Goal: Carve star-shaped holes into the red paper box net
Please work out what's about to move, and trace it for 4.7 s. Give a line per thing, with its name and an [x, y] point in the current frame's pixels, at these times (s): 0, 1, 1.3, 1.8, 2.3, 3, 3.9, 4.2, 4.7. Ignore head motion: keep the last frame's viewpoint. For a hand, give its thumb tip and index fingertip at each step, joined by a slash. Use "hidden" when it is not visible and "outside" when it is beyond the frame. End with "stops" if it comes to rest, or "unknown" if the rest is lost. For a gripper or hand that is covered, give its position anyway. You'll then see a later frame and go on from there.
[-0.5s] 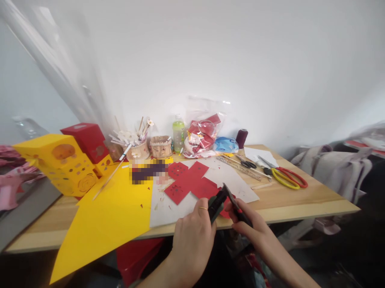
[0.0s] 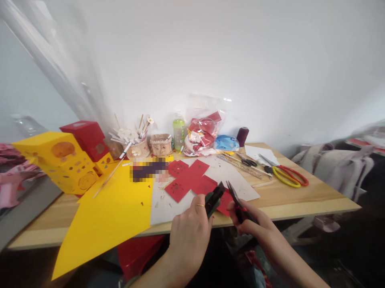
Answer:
dark green utility knife: [211, 203] [212, 201] [209, 201] [202, 205] [197, 206] [193, 207] [191, 207] [193, 207] [194, 209]
small black and red pliers: [238, 206] [244, 205] [241, 207] [241, 213] [241, 213] [245, 214] stops
left hand: [204, 214]/[201, 197] [199, 214]/[202, 195] [208, 210]/[202, 194] [193, 204]/[201, 187] [191, 204]/[199, 190] [190, 201]/[201, 189] [190, 200]/[203, 189] [189, 203]/[201, 190] [190, 204]/[201, 194]
right hand: [239, 223]/[227, 211] [236, 210]/[232, 208] [235, 215]/[231, 218] [235, 219]/[230, 219] [236, 219]/[228, 215] [239, 220]/[232, 217] [234, 218]/[235, 222] [233, 211]/[232, 217] [237, 212]/[233, 212]

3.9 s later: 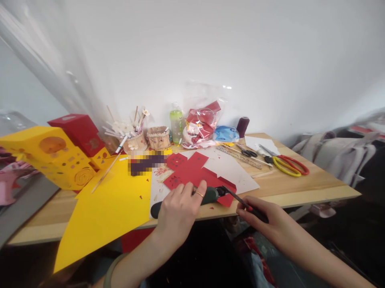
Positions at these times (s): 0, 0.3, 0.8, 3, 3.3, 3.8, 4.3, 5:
dark green utility knife: [190, 200] [192, 200] [194, 202] [210, 164] [212, 152] [204, 172] [199, 169] [178, 172]
small black and red pliers: [247, 206] [245, 204] [247, 203] [244, 163] [267, 169] [272, 149] [248, 94] [176, 92]
left hand: [189, 192]/[202, 181] [189, 195]/[201, 183] [189, 197]/[200, 186] [219, 165]/[215, 158] [218, 157]/[213, 151] [217, 169]/[217, 169] [212, 168]/[210, 167] [191, 166]/[189, 167]
right hand: [234, 209]/[235, 214] [233, 203]/[232, 208] [237, 203]/[233, 203] [241, 170]/[243, 164] [258, 180]/[257, 175] [268, 155]/[268, 152] [241, 102]/[245, 105] [174, 100]/[176, 104]

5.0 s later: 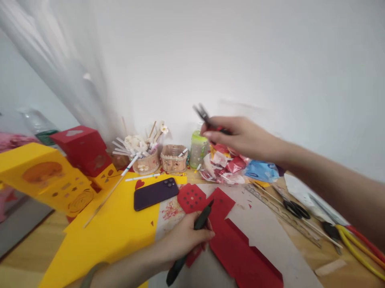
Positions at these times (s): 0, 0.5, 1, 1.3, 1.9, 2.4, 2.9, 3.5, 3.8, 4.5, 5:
dark green utility knife: [192, 238] [139, 238] [135, 235] [137, 234] [140, 232] [182, 238] [267, 251] [270, 270] [264, 270] [258, 247] [242, 253]
small black and red pliers: [211, 124] [145, 130] [166, 123] [171, 134] [167, 146] stops
yellow and black striped pliers: hidden hidden hidden hidden hidden hidden outside outside outside outside [330, 209]
left hand: [213, 235]/[210, 231] [157, 233]/[157, 228] [154, 227]/[153, 224] [155, 228]/[154, 223] [159, 212]/[159, 214] [191, 207]/[202, 197] [244, 237]/[244, 225] [244, 246]/[240, 240] [232, 248]/[238, 247] [255, 241]/[261, 237] [234, 225]/[239, 236]
right hand: [206, 134]/[206, 136] [141, 134]/[141, 129] [162, 123]/[164, 123] [169, 133]/[171, 132] [182, 157]/[180, 154] [202, 228]/[195, 230] [260, 237]/[258, 247] [264, 253]/[258, 276] [262, 255]/[250, 254] [260, 257]/[241, 232] [339, 221]/[345, 216]

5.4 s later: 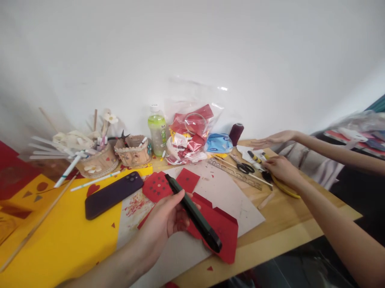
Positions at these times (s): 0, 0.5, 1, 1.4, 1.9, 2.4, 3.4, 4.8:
dark green utility knife: [192, 211] [190, 215] [215, 211] [227, 233] [230, 247] [239, 186] [204, 172] [194, 183]
red paper box net: [185, 206] [185, 206] [185, 206] [185, 206] [185, 206] [185, 206] [190, 223] [190, 196]
yellow and black striped pliers: [262, 159] [259, 146] [251, 149] stops
left hand: [189, 192]/[191, 201] [183, 192]/[191, 202] [200, 193]/[213, 208] [219, 219]/[236, 234] [232, 240]/[245, 255] [162, 250]/[172, 245] [159, 213]/[164, 205] [166, 223]/[170, 219]
right hand: [260, 162]/[260, 158] [258, 149]/[258, 149] [237, 165]/[230, 164] [230, 215]/[218, 199] [227, 234]/[212, 230] [230, 186]/[234, 187] [182, 177]/[181, 177] [165, 194]/[167, 192]

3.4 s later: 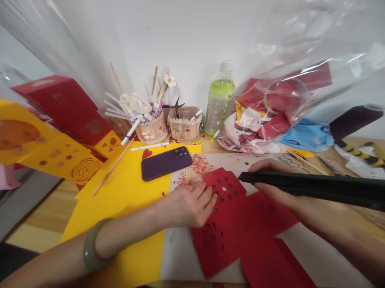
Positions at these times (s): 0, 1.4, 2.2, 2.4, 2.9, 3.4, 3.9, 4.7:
dark green utility knife: [313, 185] [278, 191] [246, 208] [241, 209] [239, 211] [265, 182] [289, 224] [310, 197]
red paper box net: [248, 232] [256, 202] [247, 190] [247, 190] [247, 190] [245, 191] [234, 239] [242, 236]
left hand: [210, 205]/[216, 197] [223, 224]/[225, 218] [209, 217]/[215, 209] [210, 217]/[214, 209] [209, 218]/[216, 209] [207, 214]/[217, 210] [198, 192]/[203, 189] [210, 193]/[208, 179]
right hand: [259, 178]/[253, 175] [222, 187]/[223, 185] [225, 198]/[225, 195] [224, 199]/[224, 196] [225, 204]/[224, 200] [239, 179]/[241, 175] [245, 222]/[249, 222] [238, 181]/[240, 179]

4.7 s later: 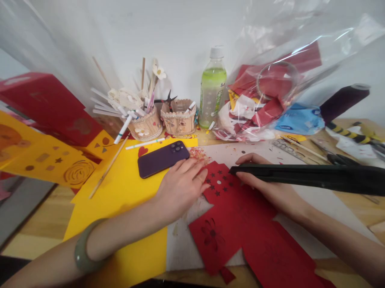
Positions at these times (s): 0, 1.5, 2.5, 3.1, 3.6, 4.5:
dark green utility knife: [307, 176] [335, 175] [277, 172] [271, 183] [267, 190] [264, 190]
red paper box net: [244, 220] [221, 210] [216, 205] [218, 208] stops
left hand: [210, 183]/[207, 170] [220, 188]/[208, 162] [216, 184]/[220, 180] [215, 188]/[223, 180] stops
right hand: [236, 169]/[238, 167] [254, 164]/[253, 164] [234, 170]/[236, 169] [236, 178]/[236, 175] [236, 181]/[236, 177] [236, 181]/[236, 180]

